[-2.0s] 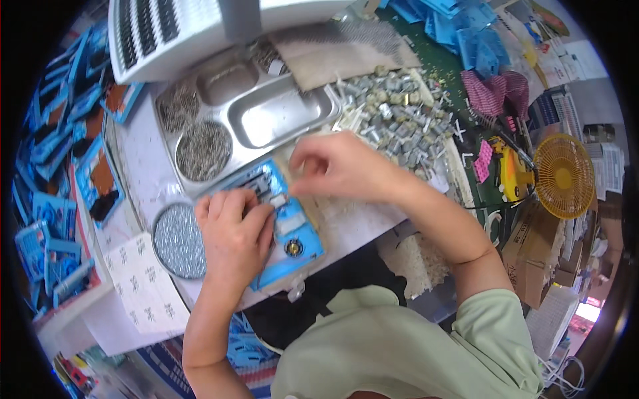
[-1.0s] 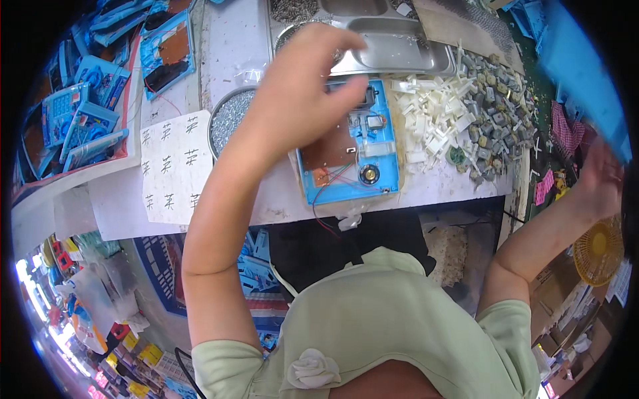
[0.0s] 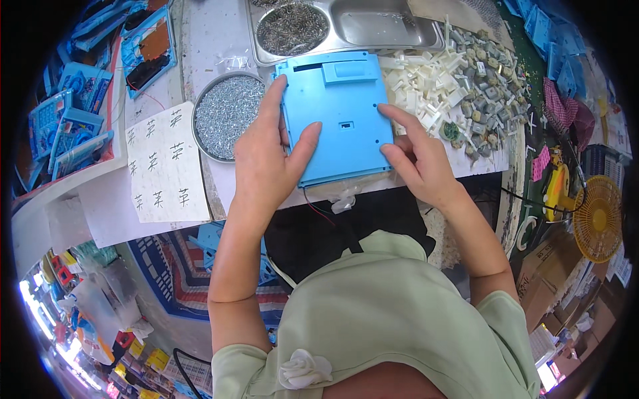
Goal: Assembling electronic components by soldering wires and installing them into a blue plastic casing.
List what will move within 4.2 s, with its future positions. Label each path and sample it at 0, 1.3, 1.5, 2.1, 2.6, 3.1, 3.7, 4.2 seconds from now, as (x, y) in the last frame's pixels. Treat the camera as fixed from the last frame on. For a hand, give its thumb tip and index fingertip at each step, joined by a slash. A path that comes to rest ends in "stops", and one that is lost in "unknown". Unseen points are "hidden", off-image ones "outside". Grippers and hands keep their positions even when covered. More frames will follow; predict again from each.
left hand: (317, 129)/(279, 82) (303, 185)/(282, 119) (227, 129)/(220, 113) (200, 123)/(197, 125) (225, 128)/(223, 129) (295, 153)/(296, 149) (343, 170)/(345, 163) (343, 170)/(346, 162)
right hand: (386, 150)/(384, 108) (379, 152)/(363, 113) (365, 132)/(363, 119) (217, 107)/(218, 103) (210, 87)/(212, 85) (393, 77)/(394, 73) (393, 164)/(395, 152) (385, 133)/(387, 119)

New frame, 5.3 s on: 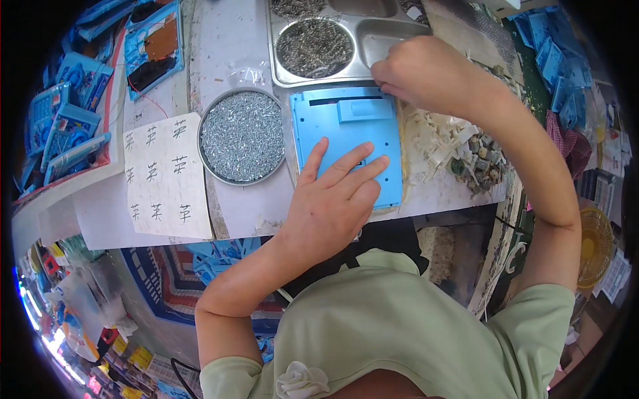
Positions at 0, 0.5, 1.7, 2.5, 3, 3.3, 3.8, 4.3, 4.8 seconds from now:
left hand: (367, 197)/(366, 195) (370, 196)/(370, 194) (310, 143)/(305, 138) (308, 137)/(285, 127) (342, 211)/(371, 184) (342, 211)/(371, 185) (356, 211)/(374, 183) (236, 150)/(230, 147) (204, 147)/(201, 141)
right hand: (389, 83)/(398, 78) (401, 81)/(402, 75) (406, 207)/(391, 186) (407, 217)/(393, 188) (411, 178)/(413, 174) (399, 175)/(413, 175) (330, 117)/(333, 107) (244, 114)/(246, 111) (235, 88)/(233, 75)

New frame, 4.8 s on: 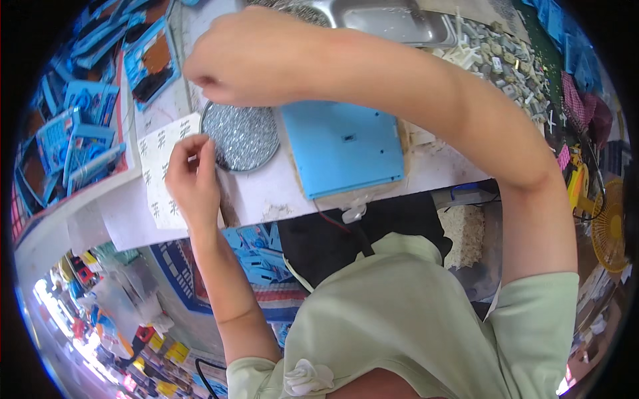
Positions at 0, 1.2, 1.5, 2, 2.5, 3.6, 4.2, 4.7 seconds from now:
grey electric screwdriver: hidden hidden hidden hidden outside (560, 205) (514, 255) (553, 259)
left hand: (209, 143)/(206, 138) (283, 205)/(269, 211) (360, 222)/(360, 218) (352, 194)/(357, 186) (360, 151)/(361, 144) (385, 193)/(381, 189) (361, 161)/(356, 159) (391, 205)/(392, 196)
right hand: (222, 85)/(219, 74) (398, 161)/(405, 149) (385, 215)/(381, 203) (455, 129)/(460, 76) unknown

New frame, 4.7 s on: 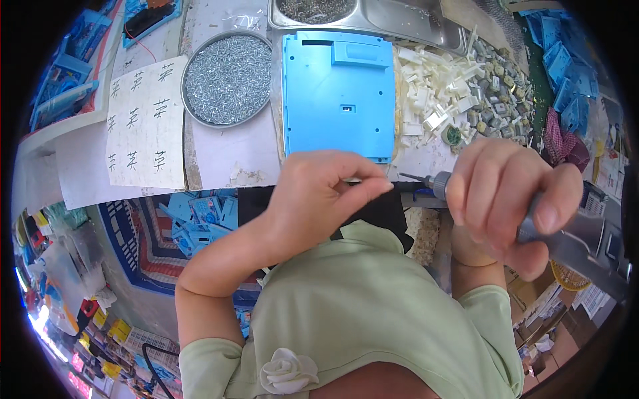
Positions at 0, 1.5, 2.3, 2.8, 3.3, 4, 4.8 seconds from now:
grey electric screwdriver: (564, 229) (514, 242) (528, 123) (506, 2) (528, 24) hidden outside
left hand: (374, 184)/(376, 175) (336, 115)/(332, 113) (336, 120)/(332, 115) (338, 122)/(334, 119) (343, 117)/(335, 111) (241, 83)/(234, 75) (237, 74)/(227, 84)
right hand: (525, 289)/(543, 224) (419, 224)/(438, 190) (406, 100)/(434, 90) outside (526, 85)/outside outside (274, 4)/outside

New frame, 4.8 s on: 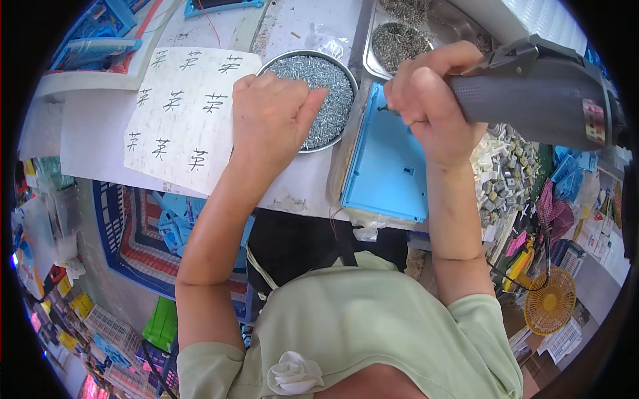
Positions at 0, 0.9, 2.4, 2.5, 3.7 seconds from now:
grey electric screwdriver: (524, 98) (522, 214) (471, 284) (473, 276) (569, 245)
left hand: (313, 96)/(300, 103) (351, 170)/(350, 165) (350, 192)/(374, 171) (348, 190)/(372, 170) (422, 139)/(435, 113)
right hand: (423, 76)/(431, 74) (454, 206)/(435, 132) (351, 256)/(373, 237) (357, 253)/(378, 236) (537, 227)/(539, 191)

